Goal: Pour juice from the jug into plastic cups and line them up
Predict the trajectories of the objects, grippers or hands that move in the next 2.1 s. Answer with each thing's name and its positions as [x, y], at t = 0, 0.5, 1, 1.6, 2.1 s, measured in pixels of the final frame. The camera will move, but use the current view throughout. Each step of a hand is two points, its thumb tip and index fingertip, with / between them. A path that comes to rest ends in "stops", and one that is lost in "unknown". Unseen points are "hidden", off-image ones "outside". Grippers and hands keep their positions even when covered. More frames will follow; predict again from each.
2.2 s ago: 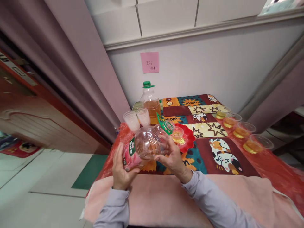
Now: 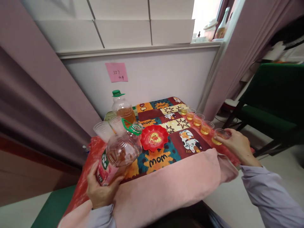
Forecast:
open juice jug with pink label: [120, 154] [120, 154] [121, 157] [124, 160] [124, 161]
clear plastic cup: [219, 137] [218, 138] [214, 139] stops
left hand: [123, 172]/[97, 162] [123, 173]/[96, 163] [124, 180]/[96, 166] [122, 186]/[94, 170] [122, 187]/[95, 170]
right hand: [215, 136]/[223, 131] [213, 134]/[225, 127] [142, 125]/[139, 122] [106, 133]/[103, 132] [104, 128]/[104, 128]

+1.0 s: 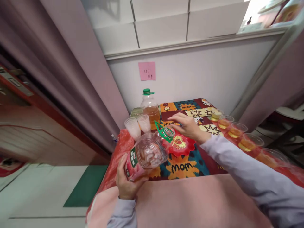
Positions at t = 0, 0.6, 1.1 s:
left hand: [147, 176]/[125, 156] [146, 182]/[123, 160] [145, 182]/[124, 160]
right hand: [170, 125]/[167, 121] [134, 127]/[132, 126] [134, 122]/[133, 122]

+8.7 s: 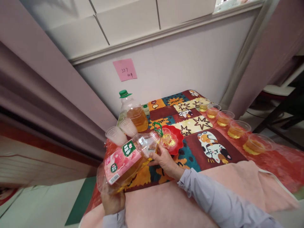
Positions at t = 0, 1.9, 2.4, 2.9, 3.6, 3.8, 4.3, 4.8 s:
open juice jug with pink label: [128, 160] [128, 160] [129, 160] [130, 159] [134, 161] [135, 157] [129, 159] [128, 158]
right hand: [146, 154]/[148, 143] [147, 154]/[148, 143] [147, 153]/[148, 143] [145, 158]/[149, 138] [144, 168]/[153, 138] [145, 176]/[151, 141] [160, 134]/[161, 127] [162, 140]/[164, 130]

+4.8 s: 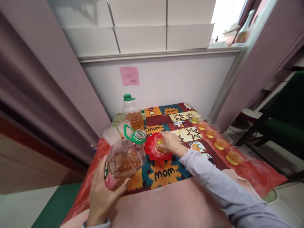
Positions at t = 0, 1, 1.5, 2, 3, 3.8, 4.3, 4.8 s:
open juice jug with pink label: [124, 160] [125, 162] [126, 163] [127, 163] [127, 168] [127, 165] [129, 162] [124, 160]
clear plastic cup: [159, 143] [187, 115] [187, 116] [187, 117] stops
clear plastic cup: hidden hidden hidden hidden [125, 131] [136, 119] [160, 147] [160, 144]
right hand: [158, 145]/[160, 136] [183, 116]/[186, 109] [185, 118]/[188, 112] [184, 117]/[189, 113] [128, 131]/[127, 133] [140, 121]/[140, 122] [161, 145]/[161, 148] [170, 136]/[174, 131]

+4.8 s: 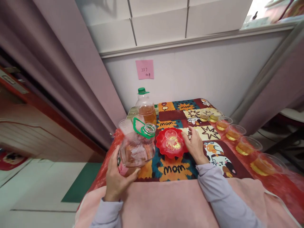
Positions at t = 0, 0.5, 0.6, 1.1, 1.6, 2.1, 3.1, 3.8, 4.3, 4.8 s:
open juice jug with pink label: [136, 150] [141, 149] [141, 150] [145, 150] [136, 152] stops
left hand: [137, 165]/[119, 146] [140, 164]/[124, 145] [141, 164]/[125, 145] [145, 165]/[128, 145] [107, 163]/[107, 153] [119, 162]/[122, 158] [109, 164]/[114, 156] [108, 162]/[111, 155] [111, 159]/[112, 153] [111, 159]/[114, 151]
right hand: [182, 132]/[187, 127] [186, 138]/[185, 137] [186, 138]/[185, 136] [154, 167]/[156, 136] [144, 162]/[146, 136] [153, 149]/[146, 137] [155, 150]/[145, 143] [156, 147]/[158, 135] [157, 146]/[159, 137] [158, 145]/[161, 137]

